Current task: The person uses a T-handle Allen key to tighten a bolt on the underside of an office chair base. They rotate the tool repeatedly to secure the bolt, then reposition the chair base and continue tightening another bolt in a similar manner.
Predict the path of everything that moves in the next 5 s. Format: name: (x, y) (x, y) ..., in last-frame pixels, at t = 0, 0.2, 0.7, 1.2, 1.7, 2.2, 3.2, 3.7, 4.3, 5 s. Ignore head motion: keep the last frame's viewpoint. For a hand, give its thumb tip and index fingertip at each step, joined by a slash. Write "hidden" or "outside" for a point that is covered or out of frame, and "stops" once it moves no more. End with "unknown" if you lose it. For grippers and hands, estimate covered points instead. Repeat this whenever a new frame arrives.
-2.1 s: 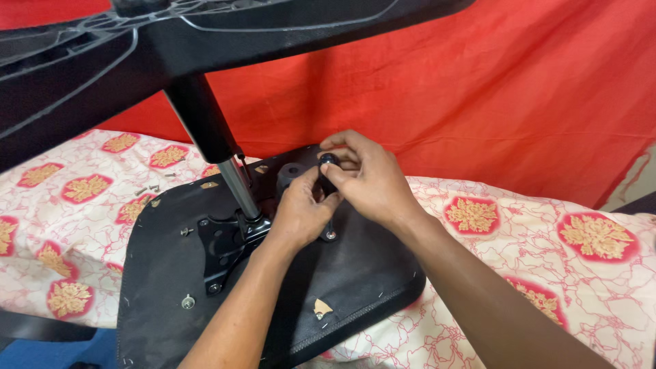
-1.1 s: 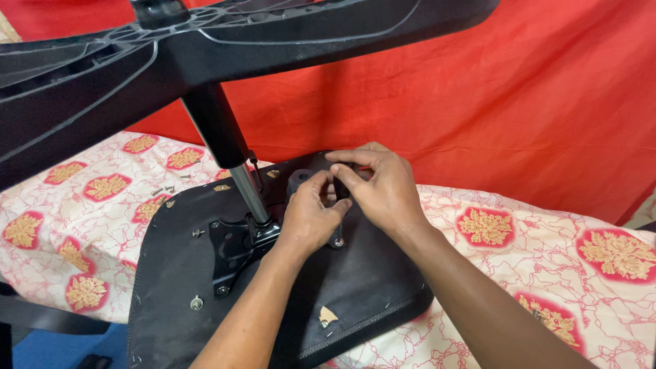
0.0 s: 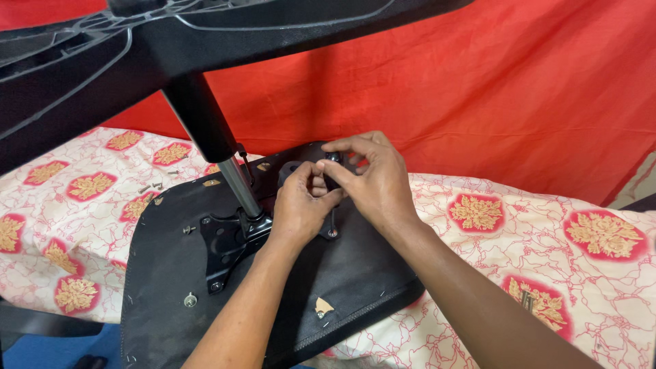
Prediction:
right hand: (325, 166)/(329, 148) (328, 162)/(319, 144) (333, 161)/(330, 147) (337, 165)/(328, 148) (332, 163)/(330, 143) (332, 158)/(341, 133) (326, 162)/(328, 148) (314, 173)/(314, 159) (320, 175)/(318, 152) (313, 170)/(318, 155)

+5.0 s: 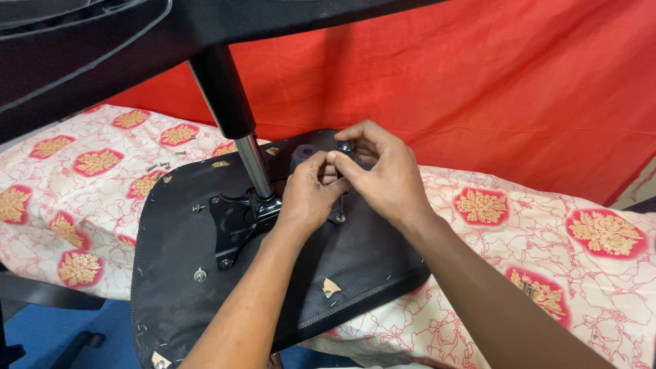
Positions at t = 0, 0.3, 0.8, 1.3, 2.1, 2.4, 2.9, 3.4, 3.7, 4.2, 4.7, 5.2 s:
left hand: (350, 178)/(342, 170) (351, 181)/(344, 170) (355, 177)/(351, 159) (353, 181)/(350, 162) (360, 182)/(347, 171) (357, 172)/(353, 163) (358, 175)/(353, 158) (358, 171)/(354, 158) (353, 176)/(340, 161) (355, 176)/(347, 164) (351, 178)/(340, 163) (349, 184)/(342, 167)
right hand: (334, 155)/(339, 140) (335, 151)/(331, 136) (337, 155)/(334, 136) (338, 154)/(333, 138) (341, 158)/(346, 145) (343, 149)/(337, 134) (346, 146)/(349, 126) (346, 151)/(336, 135) (333, 162)/(344, 139) (339, 156)/(351, 144) (336, 162)/(346, 146) (332, 166)/(335, 148)

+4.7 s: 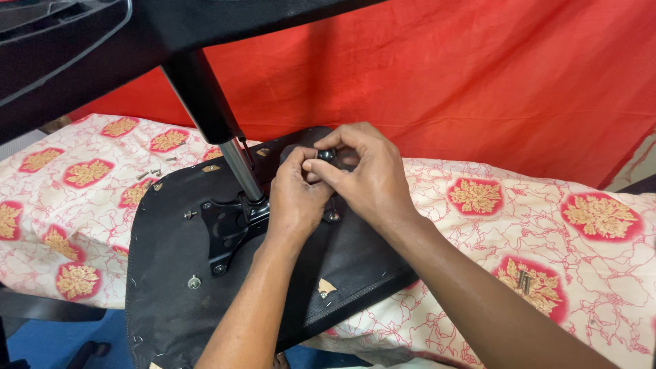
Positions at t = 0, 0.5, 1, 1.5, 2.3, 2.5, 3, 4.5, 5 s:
black-handled screwdriver: (327, 170) (322, 175) (328, 173) (328, 170) (319, 167) (324, 169) (315, 171) (318, 167) (314, 162)
silver bolt: (333, 216) (334, 218) (332, 216) (323, 219) (317, 221) (318, 220) (316, 219) (328, 221) (334, 220)
left hand: (335, 177)/(323, 163) (333, 183)/(327, 166) (338, 176)/(331, 163) (345, 175)/(328, 157) (330, 172)/(328, 155) (335, 177)/(323, 164) (328, 180)/(321, 169) (331, 170)/(320, 162) (324, 167)/(319, 167)
right hand: (315, 163)/(325, 146) (313, 166)/(315, 148) (319, 162)/(322, 148) (325, 152)/(331, 142) (315, 154)/(310, 134) (314, 157)/(320, 142) (303, 161)/(308, 140) (306, 152)/(312, 138) (309, 149)/(306, 134)

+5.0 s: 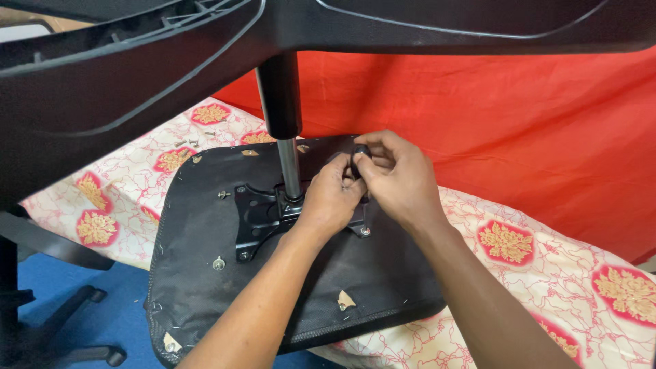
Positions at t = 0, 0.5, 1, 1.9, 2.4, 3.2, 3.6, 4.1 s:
black-handled screwdriver: (358, 171) (368, 173) (369, 175) (386, 175) (372, 181) (365, 178) stops
left hand: (366, 177)/(359, 176) (373, 180)/(369, 165) (379, 180)/(374, 171) (386, 187)/(378, 174) (383, 193)/(370, 185) (374, 190)/(365, 177) (377, 191)/(362, 182) (369, 194)/(363, 178)
right hand: (360, 159)/(358, 143) (367, 158)/(370, 141) (374, 157)/(368, 143) (385, 156)/(388, 143) (362, 173)/(361, 155) (362, 161)/(361, 140) stops

